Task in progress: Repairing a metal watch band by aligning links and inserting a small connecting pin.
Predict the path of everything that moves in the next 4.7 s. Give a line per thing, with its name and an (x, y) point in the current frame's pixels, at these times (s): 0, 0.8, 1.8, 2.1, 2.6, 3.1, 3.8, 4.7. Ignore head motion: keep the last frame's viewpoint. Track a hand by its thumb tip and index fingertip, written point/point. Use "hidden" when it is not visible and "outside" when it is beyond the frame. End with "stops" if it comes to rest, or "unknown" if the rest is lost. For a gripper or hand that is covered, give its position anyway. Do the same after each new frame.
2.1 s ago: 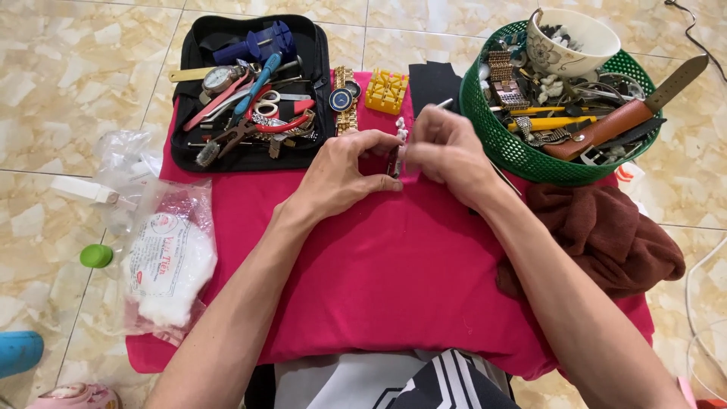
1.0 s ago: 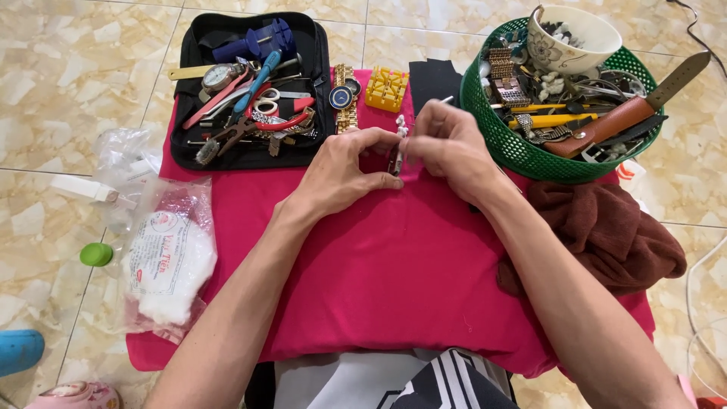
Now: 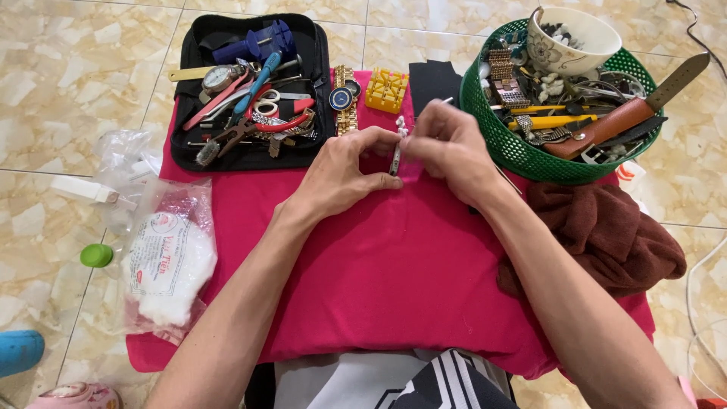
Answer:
left hand: (405, 188)/(402, 143) (406, 190)/(403, 144) (401, 181)/(405, 133) (398, 174)/(401, 133) (403, 174)/(398, 145) (404, 174)/(398, 147) (406, 181)/(401, 158) (403, 177)/(400, 152)
right hand: (399, 154)/(414, 148) (398, 152)/(413, 146) (401, 151)/(411, 141) (407, 139)/(399, 123) (409, 138)/(398, 126) (407, 140)/(401, 126) (404, 146)/(398, 135) (407, 137)/(402, 134)

